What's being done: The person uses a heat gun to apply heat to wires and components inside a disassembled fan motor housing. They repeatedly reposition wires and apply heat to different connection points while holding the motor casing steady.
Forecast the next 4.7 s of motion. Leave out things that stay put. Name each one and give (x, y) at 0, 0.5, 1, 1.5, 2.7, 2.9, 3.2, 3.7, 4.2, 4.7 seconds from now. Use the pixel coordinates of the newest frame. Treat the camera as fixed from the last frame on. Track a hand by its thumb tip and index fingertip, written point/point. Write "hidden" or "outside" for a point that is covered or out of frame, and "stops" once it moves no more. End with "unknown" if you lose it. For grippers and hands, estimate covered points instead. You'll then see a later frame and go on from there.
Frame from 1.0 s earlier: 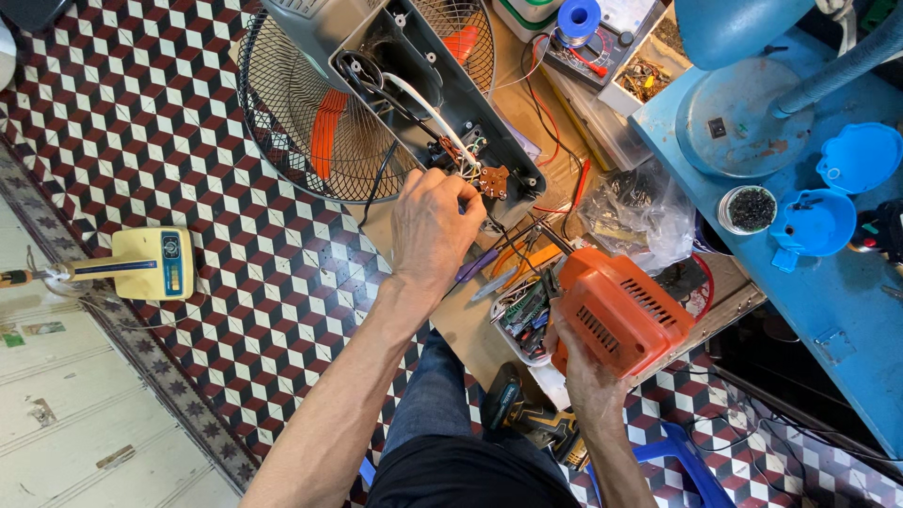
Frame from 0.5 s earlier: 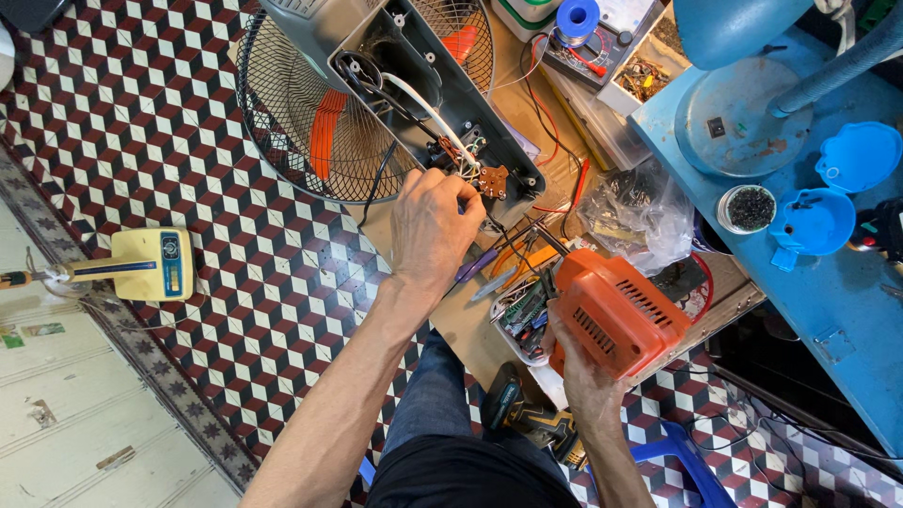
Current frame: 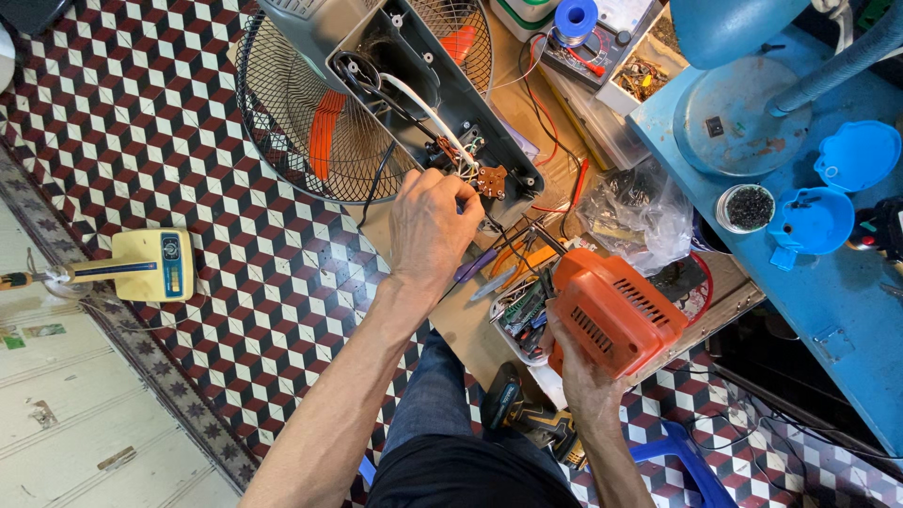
orange soldering gun: (615, 309) (612, 309) (613, 308) (613, 313) (599, 280) (590, 269) (581, 268) stops
right hand: (551, 315)/(557, 309) (550, 318)/(559, 310) (550, 318)/(557, 313) (552, 323)/(555, 326) (538, 292)/(543, 290) (532, 286)/(539, 286) (526, 288)/(535, 281) (527, 292)/(535, 281) (530, 292)/(539, 285) (526, 293)/(538, 277)

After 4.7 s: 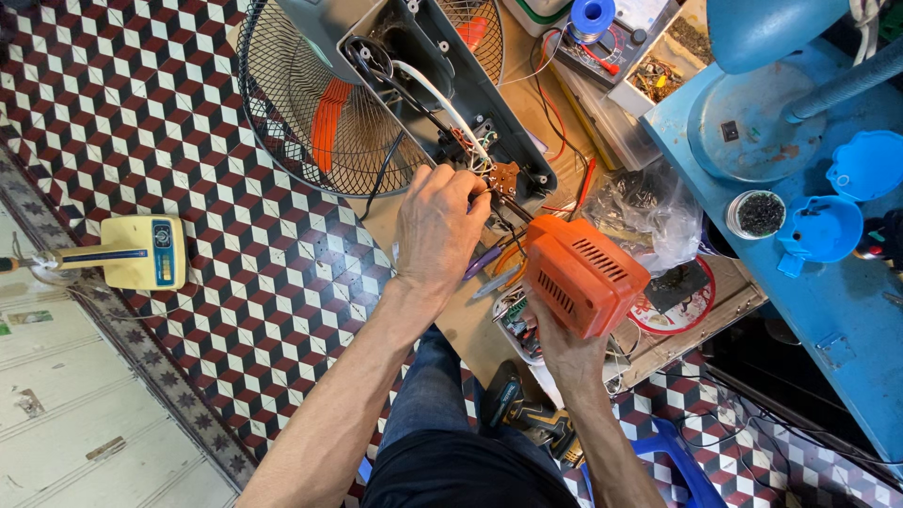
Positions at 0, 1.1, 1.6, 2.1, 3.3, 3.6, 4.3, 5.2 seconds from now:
orange soldering gun: (583, 274) (620, 316) (651, 388) (593, 436) (558, 328) (555, 326) (556, 326) (549, 332)
left hand: (486, 196)/(477, 193) (474, 223)/(467, 212) (499, 319)/(486, 310) (516, 224)/(551, 209) (477, 212)/(472, 194) (469, 210)/(465, 198) (473, 209)/(467, 201) (459, 213)/(495, 179)
right hand: (528, 292)/(541, 276) (557, 323)/(561, 320) (588, 371)/(578, 384) (535, 395)/(520, 398) (510, 320)/(509, 320) (509, 316)/(504, 318) (507, 317)/(505, 315) (499, 326)/(502, 323)

